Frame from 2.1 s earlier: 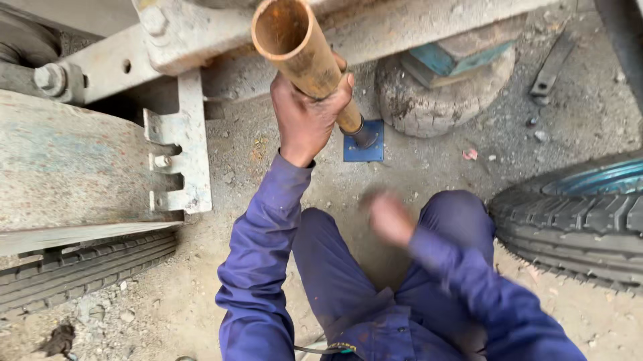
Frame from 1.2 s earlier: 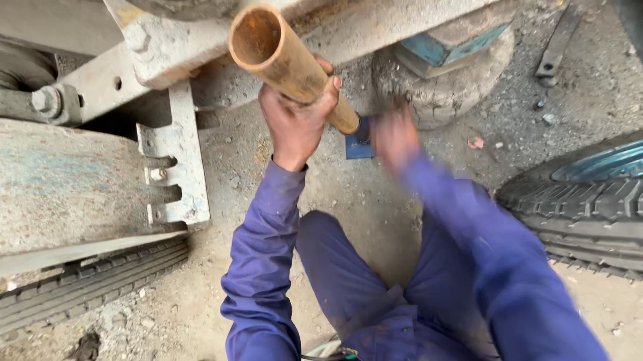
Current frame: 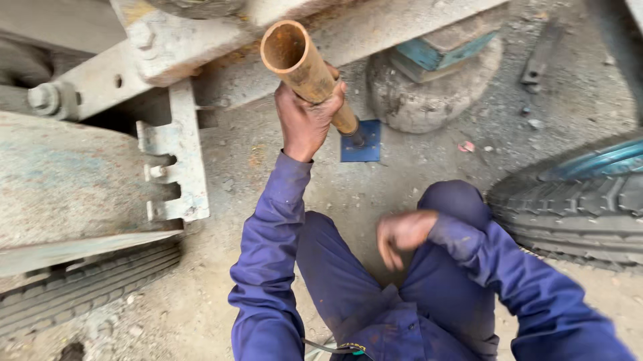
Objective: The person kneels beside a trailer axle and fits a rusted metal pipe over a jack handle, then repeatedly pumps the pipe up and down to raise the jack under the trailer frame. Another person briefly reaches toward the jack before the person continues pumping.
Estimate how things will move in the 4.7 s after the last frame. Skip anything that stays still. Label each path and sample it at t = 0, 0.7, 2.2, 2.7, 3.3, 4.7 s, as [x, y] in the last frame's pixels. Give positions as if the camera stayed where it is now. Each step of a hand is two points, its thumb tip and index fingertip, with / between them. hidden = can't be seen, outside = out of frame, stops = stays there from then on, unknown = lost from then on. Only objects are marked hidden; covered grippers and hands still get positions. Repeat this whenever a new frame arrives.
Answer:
rusty metal pipe: [314, 80] [315, 90] [328, 85] [331, 80] [327, 85] [325, 85]
screw jack with blue base plate and orange top: [359, 139] [359, 139] [359, 139] [359, 139] [359, 139] [347, 149]
left hand: [342, 90]/[331, 77] [342, 97]/[331, 87] [353, 83]/[320, 71] [356, 77]/[329, 70] [350, 82]/[327, 54] [350, 86]/[329, 57]
right hand: [400, 244]/[387, 259] [397, 213]/[379, 218] [379, 205]/[368, 209] [376, 186]/[375, 177] [362, 142]/[388, 128] [352, 152]/[389, 134]

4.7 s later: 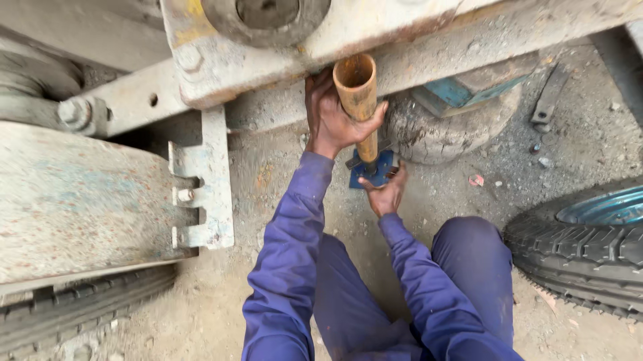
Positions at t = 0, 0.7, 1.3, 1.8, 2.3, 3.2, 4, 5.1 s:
rusty metal pipe: [360, 104] [356, 104] [360, 103] [357, 100] [363, 104] [355, 124] [355, 124] [327, 138]
left hand: [385, 106]/[366, 77] [382, 108]/[366, 76] [386, 106]/[367, 75] [385, 107]/[365, 77] [388, 110]/[366, 80] [383, 129]/[358, 101] [382, 126]/[356, 105] [370, 143]/[327, 109]
right hand: [370, 170]/[409, 154] [354, 167]/[385, 149] [365, 172]/[395, 152] [362, 173]/[384, 144] [353, 170]/[385, 140] [380, 188]/[383, 184] [359, 171]/[378, 168] [367, 176]/[362, 138]

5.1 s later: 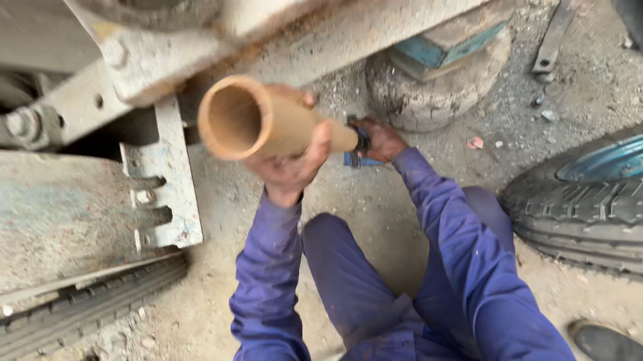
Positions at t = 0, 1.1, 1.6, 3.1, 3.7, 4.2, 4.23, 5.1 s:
rusty metal pipe: [281, 125] [120, 235] [115, 250] [141, 85] [293, 65] [323, 78] [324, 76] [329, 78]
screw jack with blue base plate and orange top: [360, 142] [351, 145] [348, 112] [355, 134] [359, 151] stops
left hand: [326, 125]/[278, 95] outside outside [93, 33]/[11, 2] [333, 67]/[290, 45] [351, 74]/[322, 65] [352, 73]/[323, 64] [355, 69]/[328, 53]
right hand: [359, 157]/[350, 118] [347, 162]/[338, 139] [345, 125]/[349, 108] [344, 143]/[346, 122] [358, 154]/[356, 124] [360, 157]/[364, 124] [359, 157]/[365, 123] [350, 161]/[359, 110]

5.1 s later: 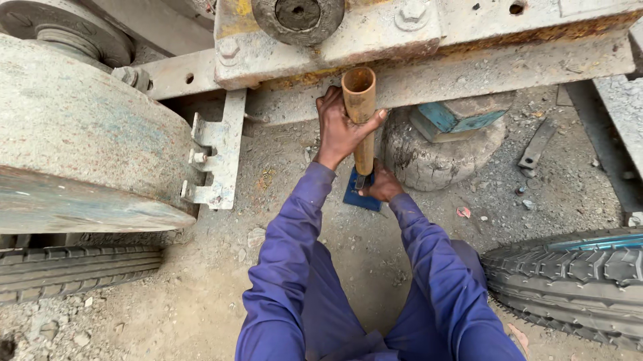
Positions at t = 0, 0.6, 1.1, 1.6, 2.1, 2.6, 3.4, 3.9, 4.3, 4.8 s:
rusty metal pipe: [362, 115] [358, 113] [359, 113] [358, 113] [358, 112] [356, 113] [356, 114] [362, 114] [329, 155] [306, 178]
screw jack with blue base plate and orange top: [363, 187] [359, 186] [360, 187] [363, 187] [361, 183] [364, 183] [365, 179] [367, 179] [345, 200] [346, 221]
left hand: [384, 114]/[366, 98] [379, 115]/[367, 95] [380, 116]/[368, 93] [380, 117]/[368, 97] [379, 116]/[368, 94] [378, 118]/[367, 94] [377, 120]/[366, 100] [384, 119]/[374, 98] [350, 154]/[332, 129] [326, 176]/[310, 161]
right hand: [354, 193]/[371, 153] [359, 187]/[374, 167] [370, 187]/[384, 166] [390, 180]/[415, 179] [344, 185]/[388, 170] [352, 186]/[394, 176] [330, 168]/[381, 166] [332, 156]/[376, 161] [321, 195]/[357, 174] [337, 222]/[354, 177]

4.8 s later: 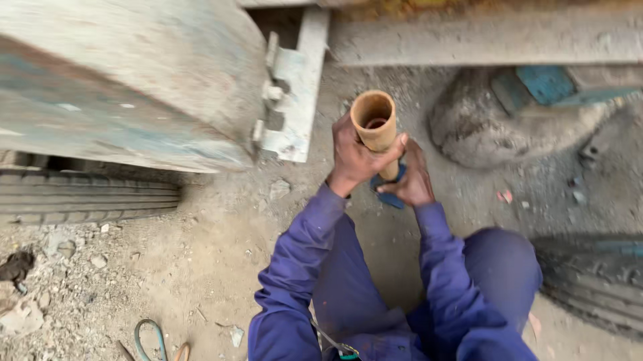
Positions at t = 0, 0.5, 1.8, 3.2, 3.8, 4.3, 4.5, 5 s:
rusty metal pipe: [379, 135] [385, 143] [424, 118] [484, 58] [476, 61] stops
screw jack with blue base plate and orange top: [389, 188] [388, 192] [399, 185] [425, 155] [431, 150] [422, 152] [422, 155] [432, 150]
left hand: [405, 137]/[387, 116] [409, 144]/[393, 117] [457, 119]/[439, 106] [515, 66]/[507, 42] [507, 74]/[496, 50] [505, 72]/[497, 48] [507, 74]/[496, 53] [501, 73]/[493, 44]
right hand: [379, 187]/[407, 141] [379, 197]/[402, 167] [391, 164]/[396, 158] [448, 151]/[470, 137] [403, 129]/[459, 128] [434, 145]/[442, 125] [447, 148]/[458, 131] [417, 101]/[471, 141]

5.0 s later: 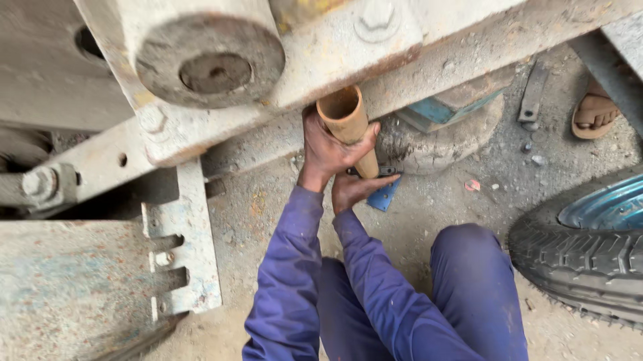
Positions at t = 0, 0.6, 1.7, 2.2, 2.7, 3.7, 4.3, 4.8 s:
rusty metal pipe: [351, 128] [357, 127] [360, 125] [362, 127] [362, 124] [359, 123] [355, 119] [368, 114]
left hand: [378, 129]/[360, 107] [382, 117]/[367, 107] [388, 119]/[382, 108] [388, 120]/[380, 112] [396, 118]/[375, 109] [397, 126]/[340, 89] [386, 177]/[372, 146] [387, 170]/[380, 146]
right hand: [340, 153]/[405, 169] [339, 163]/[393, 159] [362, 180]/[380, 154] [374, 190]/[372, 157] [379, 189]/[386, 158] [373, 180]/[382, 156] [373, 177]/[380, 153] [388, 159]/[383, 157]

